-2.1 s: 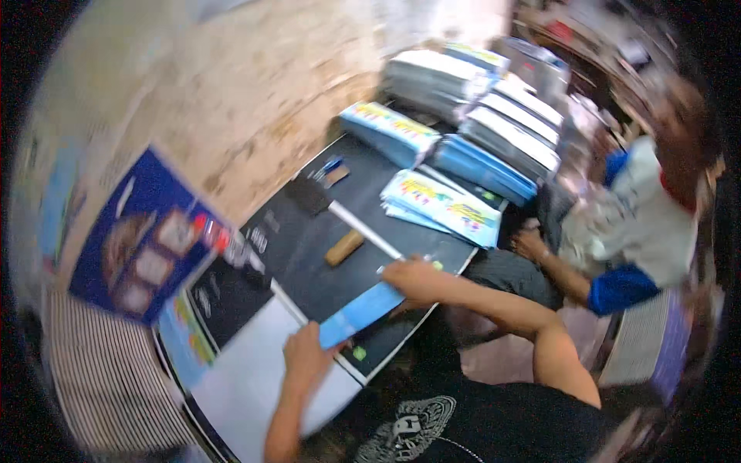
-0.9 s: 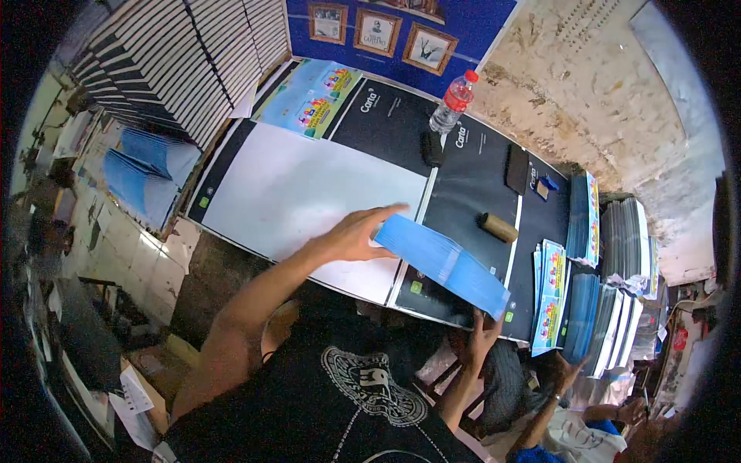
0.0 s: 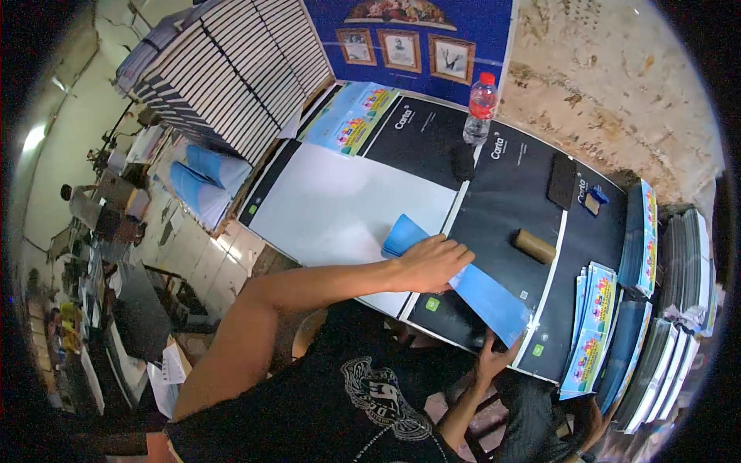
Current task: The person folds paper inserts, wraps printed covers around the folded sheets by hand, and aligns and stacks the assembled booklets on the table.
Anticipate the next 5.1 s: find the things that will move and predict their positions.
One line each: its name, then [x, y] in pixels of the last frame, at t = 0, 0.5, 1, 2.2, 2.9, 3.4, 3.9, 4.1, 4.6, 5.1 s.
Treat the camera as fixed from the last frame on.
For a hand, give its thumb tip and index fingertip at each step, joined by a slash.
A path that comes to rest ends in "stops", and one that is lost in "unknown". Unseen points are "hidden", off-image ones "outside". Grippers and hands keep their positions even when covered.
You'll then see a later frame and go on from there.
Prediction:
folded stack of blue printed covers: [459, 275] [428, 247] [283, 262] [237, 198] [359, 114] [389, 100] stops
stack of colorful printed cover sheets: [350, 117] [350, 117] [350, 117] [372, 199] [402, 238] [413, 249] [406, 242] [409, 245] [478, 218] [469, 259]
left hand: [445, 282]/[463, 261] [416, 265]/[410, 239] [284, 271]/[284, 264] [234, 208]/[239, 202] [374, 77]/[380, 89] [394, 87]/[394, 106] [391, 100]/[369, 102] [369, 208]/[387, 163] [401, 201]/[399, 190] [428, 259]/[424, 241]
right hand: [489, 330]/[517, 324] [492, 330]/[524, 314] [341, 192]/[339, 159] [395, 245]/[375, 221] [420, 295]/[416, 269] [426, 301]/[421, 273] [432, 293]/[431, 261] [436, 295]/[434, 264] [520, 309]/[622, 274] [470, 300]/[480, 297]

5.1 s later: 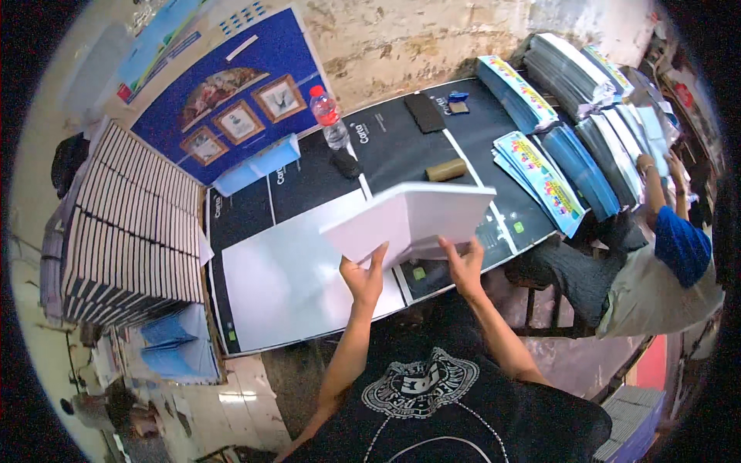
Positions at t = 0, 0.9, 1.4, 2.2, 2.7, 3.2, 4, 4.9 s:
stack of colorful printed cover sheets: [410, 220] [399, 241] [399, 251] [393, 252] [377, 268] [374, 273] [376, 271] [378, 267]
left hand: [384, 245]/[369, 237] [386, 271]/[387, 274] [388, 214]/[366, 198] [378, 223]/[337, 215] [357, 261]/[371, 263] [352, 270]/[363, 274] [354, 266]/[361, 267] [358, 261]/[368, 259]
right hand: [438, 243]/[442, 235] [376, 286]/[402, 243] [389, 264]/[399, 234] [414, 268]/[418, 235] [430, 163]/[438, 162] [446, 116]/[455, 108] [477, 103]/[455, 98] [437, 251]/[441, 266]

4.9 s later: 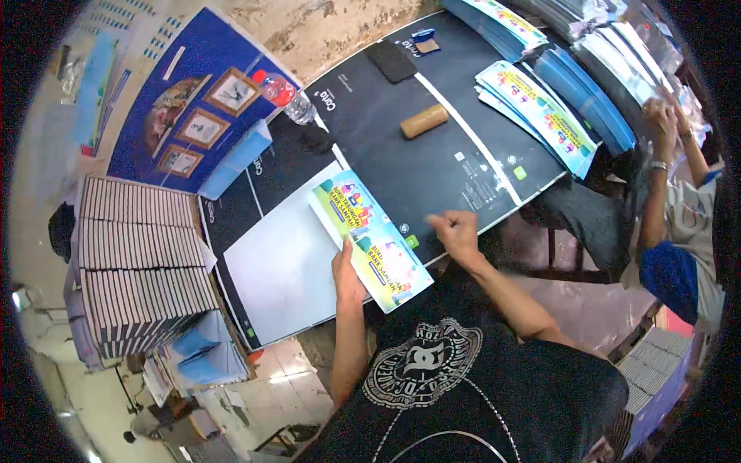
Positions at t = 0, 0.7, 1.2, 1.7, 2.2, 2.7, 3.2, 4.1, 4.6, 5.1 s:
stack of colorful printed cover sheets: [369, 240] [377, 235] [363, 235] [387, 226] [356, 245] [383, 232] [359, 244] [362, 246] [389, 229] [356, 244]
left hand: [346, 239]/[359, 232] [341, 239]/[366, 228] [332, 246]/[349, 230] [355, 233]/[376, 217] [326, 256]/[345, 241] [351, 239]/[372, 223] [328, 255]/[350, 240] [328, 256]/[350, 243] [352, 235]/[376, 227] [324, 254]/[347, 240]
right hand: [427, 215]/[436, 229] [386, 239]/[397, 244] [410, 226]/[402, 198] [392, 226]/[406, 216] [424, 207]/[429, 189] [388, 232]/[400, 215] [423, 212]/[419, 188] [416, 218]/[407, 195] [395, 222]/[401, 211] [400, 226]/[394, 201]

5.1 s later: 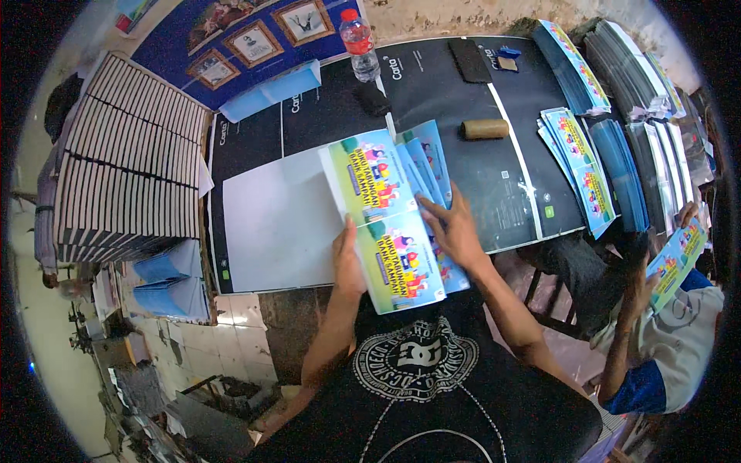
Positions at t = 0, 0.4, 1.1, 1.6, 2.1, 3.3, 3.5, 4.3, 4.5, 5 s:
stack of colorful printed cover sheets: [383, 220] [409, 215] [400, 216] [411, 221] [393, 216] [412, 212] [421, 212] [411, 209] [413, 212] [395, 207]
left hand: [348, 219]/[374, 213] [372, 213]/[396, 207] [368, 211]/[391, 206] [372, 210]/[391, 207] [359, 211]/[386, 202] [375, 207]/[398, 201] [381, 202]/[403, 200] [378, 203]/[399, 197] [368, 206]/[386, 204] [361, 207]/[380, 197]
right hand: [430, 217]/[432, 191] [421, 215]/[442, 175] [433, 214]/[429, 189] [422, 215]/[433, 195] [430, 218]/[428, 202] [430, 206]/[435, 206] [434, 206]/[439, 206] [429, 203]/[437, 196] [432, 202]/[436, 194] [426, 201]/[432, 178]

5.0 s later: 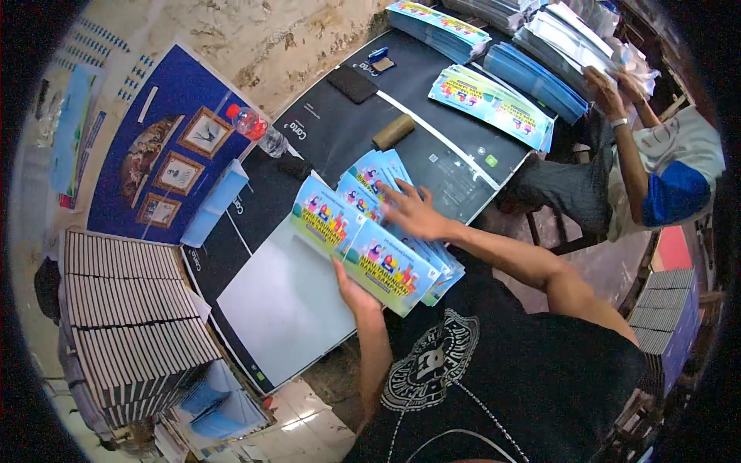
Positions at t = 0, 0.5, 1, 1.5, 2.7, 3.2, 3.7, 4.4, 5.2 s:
stack of colorful printed cover sheets: [361, 242] [370, 232] [333, 270] [363, 244] [374, 235] [374, 234] [361, 249] [340, 266] [373, 232]
left hand: [333, 258]/[346, 240] [339, 245]/[358, 230] [307, 284]/[322, 263] [336, 256]/[350, 240] [343, 250]/[359, 238] [345, 247]/[362, 238] [334, 264]/[348, 249] [314, 280]/[332, 261] [347, 244]/[360, 233]
right hand: [382, 221]/[378, 199] [377, 226]/[384, 188] [399, 227]/[395, 189] [407, 203]/[435, 152] [388, 214]/[383, 197] [383, 226]/[388, 216] [386, 226]/[374, 210] [386, 225]/[384, 202] [381, 221]/[385, 214]

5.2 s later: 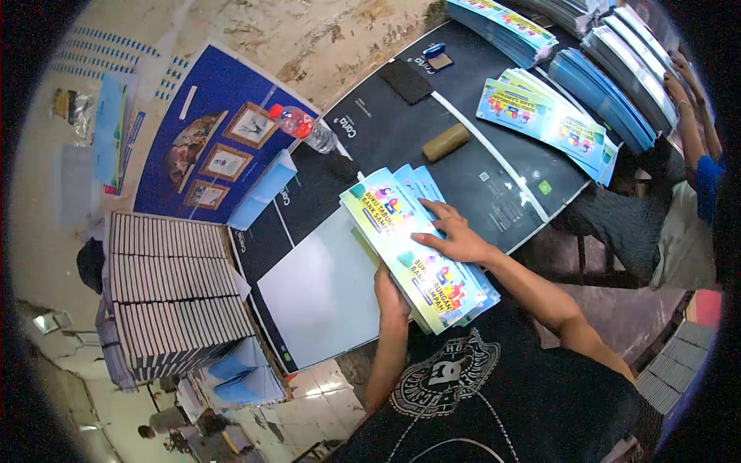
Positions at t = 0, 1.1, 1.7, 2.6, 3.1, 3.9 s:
stack of colorful printed cover sheets: [410, 249] [407, 252] [412, 252] [407, 257] [365, 282] [390, 272]
left hand: [383, 257]/[398, 245] [376, 261]/[393, 252] [388, 259]/[407, 246] [378, 264]/[397, 248] [343, 292]/[361, 274] [358, 287]/[372, 269]

